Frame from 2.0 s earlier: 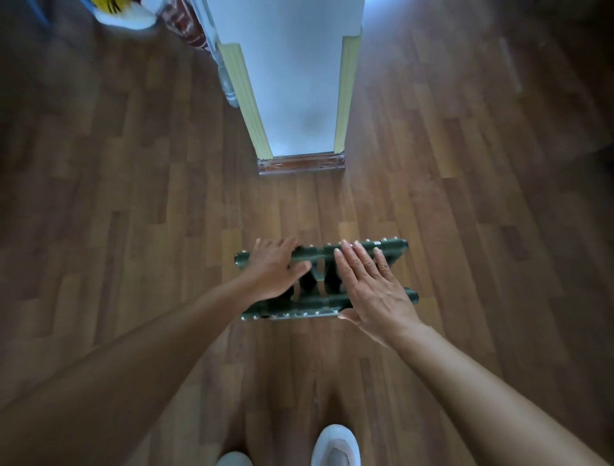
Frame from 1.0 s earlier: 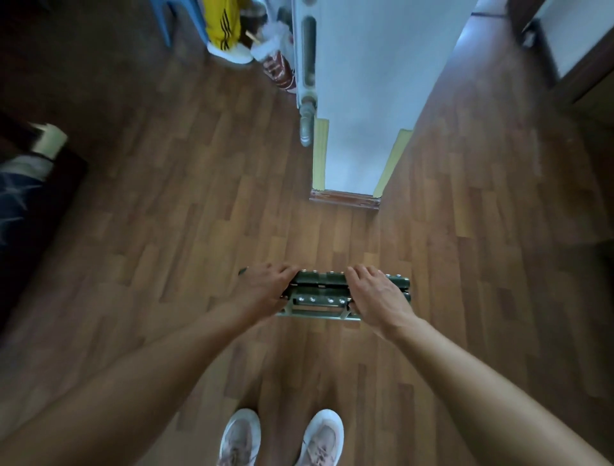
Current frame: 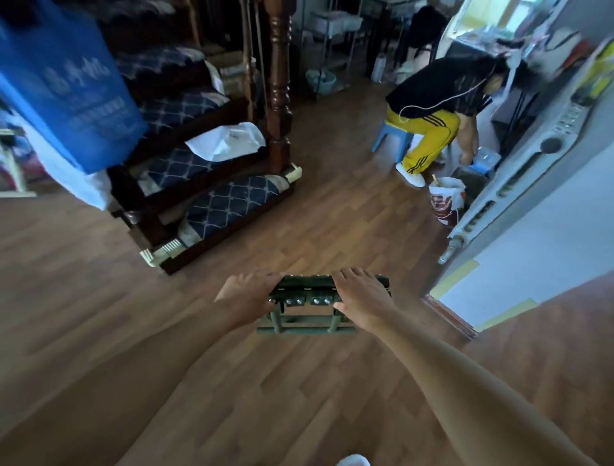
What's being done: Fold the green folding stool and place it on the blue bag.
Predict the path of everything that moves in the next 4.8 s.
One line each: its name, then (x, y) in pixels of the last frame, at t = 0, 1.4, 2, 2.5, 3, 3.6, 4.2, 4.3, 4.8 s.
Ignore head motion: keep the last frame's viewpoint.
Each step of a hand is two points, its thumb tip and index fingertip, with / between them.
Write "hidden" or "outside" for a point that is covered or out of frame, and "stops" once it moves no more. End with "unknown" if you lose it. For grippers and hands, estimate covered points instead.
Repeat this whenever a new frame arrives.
green folding stool: (308, 300) outside outside outside outside outside outside outside outside
left hand: (279, 299)/(291, 273) outside outside outside outside outside outside outside outside
right hand: (332, 300)/(332, 275) outside outside outside outside outside outside outside outside

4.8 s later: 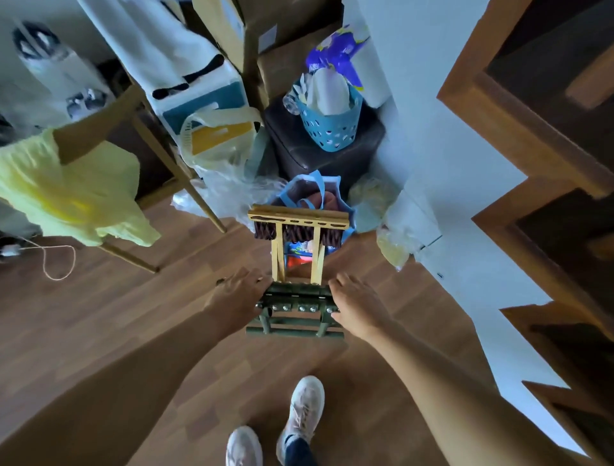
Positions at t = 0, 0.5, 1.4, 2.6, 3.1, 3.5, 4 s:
green folding stool: (296, 307) (293, 284) (288, 259) (288, 283) (289, 283) (290, 257) (287, 258)
left hand: (263, 304)/(271, 278) (271, 278)/(277, 261) (271, 248)/(279, 233) (280, 258)/(287, 245) (285, 257)/(293, 246) (279, 246)/(289, 234) (273, 246)/(286, 229)
right hand: (331, 309)/(330, 285) (318, 286)/(319, 269) (314, 253)/(313, 236) (320, 271)/(320, 256) (326, 261)/(323, 254) (329, 251)/(326, 244) (327, 248)/(325, 240)

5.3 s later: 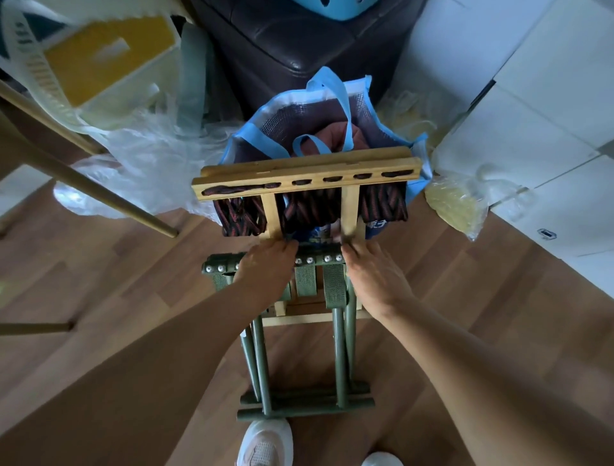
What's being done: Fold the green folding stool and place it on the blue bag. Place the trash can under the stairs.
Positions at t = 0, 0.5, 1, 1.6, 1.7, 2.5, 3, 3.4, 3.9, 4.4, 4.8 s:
green folding stool: (299, 317) (302, 314) (310, 282) (317, 285) (318, 288) (308, 281) (306, 272) (306, 271) (308, 294) (308, 294) hidden
wooden folding stool: (309, 211) (309, 211) (309, 211) (315, 214) (315, 217) (310, 209) (310, 208) (311, 202) (361, 170) stops
left hand: (290, 266)/(295, 235) (291, 280)/(300, 250) (299, 244)/(297, 154) (302, 254)/(299, 186) (303, 257)/(299, 186) (295, 247)/(311, 156) (304, 250)/(306, 154) (307, 249)/(312, 149) (414, 264)/(435, 45) unknown
right hand: (355, 261)/(344, 241) (343, 274)/(327, 242) (352, 222)/(342, 202) (359, 235)/(341, 170) (359, 242)/(340, 175) (357, 230)/(336, 170) (358, 247)/(345, 166) (359, 251)/(350, 163) (488, 297)/(567, 92) unknown

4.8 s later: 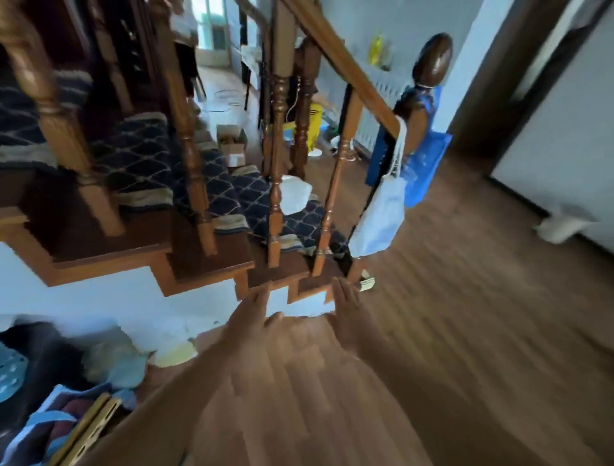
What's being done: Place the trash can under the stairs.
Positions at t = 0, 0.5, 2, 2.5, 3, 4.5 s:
left hand: (284, 306)/(272, 276) (533, 316)/(511, 285) outside outside outside outside
right hand: (325, 307)/(336, 273) (592, 335)/(607, 309) outside outside outside outside

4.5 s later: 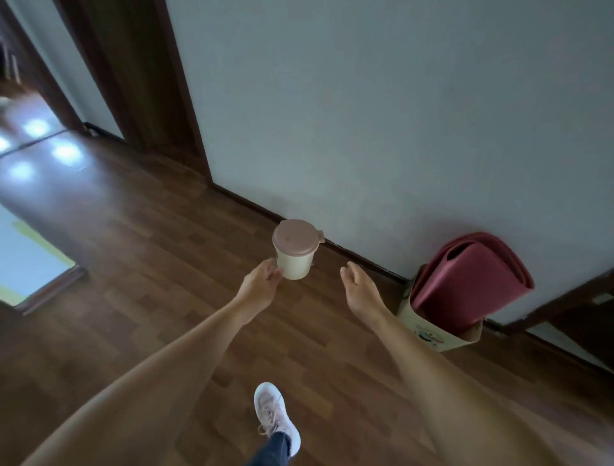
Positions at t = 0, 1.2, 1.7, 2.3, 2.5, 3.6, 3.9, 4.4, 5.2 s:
small trash can with pink lid: (296, 248) (296, 248) (295, 249) (295, 258) (290, 257) (202, 295) (152, 350) outside outside
left hand: (280, 266)/(278, 260) (278, 209)/(275, 212) (284, 235)/(283, 236) (285, 244)/(283, 244) (280, 244)/(277, 242) (181, 302)/(170, 309) (121, 390)/(110, 399) outside unknown
right hand: (342, 266)/(348, 259) (307, 195)/(308, 198) (306, 217)/(306, 219) (305, 225)/(306, 225) (300, 222)/(301, 223) (213, 240)/(214, 240) (158, 289)/(167, 286) (17, 441)/(45, 419) outside

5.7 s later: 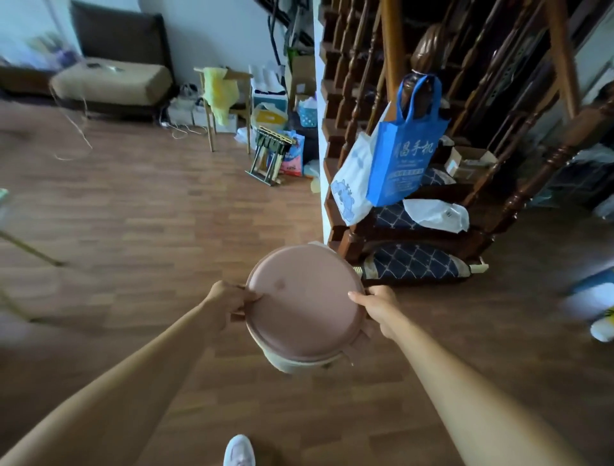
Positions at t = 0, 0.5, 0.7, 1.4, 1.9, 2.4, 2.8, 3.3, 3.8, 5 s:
small trash can with pink lid: (304, 306) (261, 214) (256, 191) (254, 133) (250, 109) (268, 111) (282, 117) (290, 136) (293, 158) (297, 148)
left hand: (264, 298)/(258, 294) (227, 207)/(220, 203) (226, 183)/(220, 182) (231, 126)/(228, 125) (231, 99)/(231, 100) (252, 102)/(252, 105) (268, 109)/(268, 112) (278, 130)/(278, 133) (283, 153)/(283, 155) (289, 142)/(291, 144)
right hand: (349, 293)/(359, 293) (297, 205)/(304, 211) (287, 182)/(293, 190) (278, 129)/(281, 135) (272, 110)/(275, 116) (285, 111)/(287, 116) (297, 118)/(298, 123) (303, 138)/(302, 140) (304, 162)/(305, 162) (305, 150)/(308, 153)

